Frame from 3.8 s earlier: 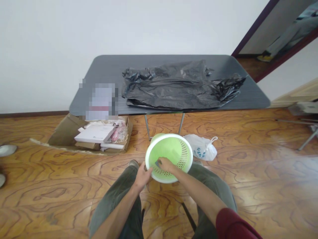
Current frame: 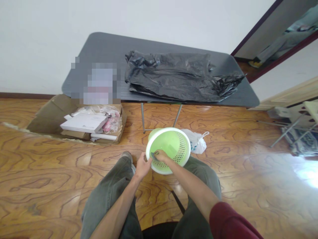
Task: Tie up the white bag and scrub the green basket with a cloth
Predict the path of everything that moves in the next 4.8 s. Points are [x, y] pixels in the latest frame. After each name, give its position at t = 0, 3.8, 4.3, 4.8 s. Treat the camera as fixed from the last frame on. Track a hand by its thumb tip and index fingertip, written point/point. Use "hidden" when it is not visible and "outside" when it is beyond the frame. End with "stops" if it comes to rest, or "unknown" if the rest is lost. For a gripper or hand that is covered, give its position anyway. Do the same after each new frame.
green perforated basket with white rim: [168, 151] [168, 161] stops
small grey cloth: [154, 156] [150, 157] [157, 163] [151, 154]
left hand: [153, 156]/[150, 155] [151, 172]/[149, 159] stops
right hand: [154, 155]/[152, 156] [149, 154]/[149, 152] [156, 163]/[155, 163] [151, 153]/[151, 152]

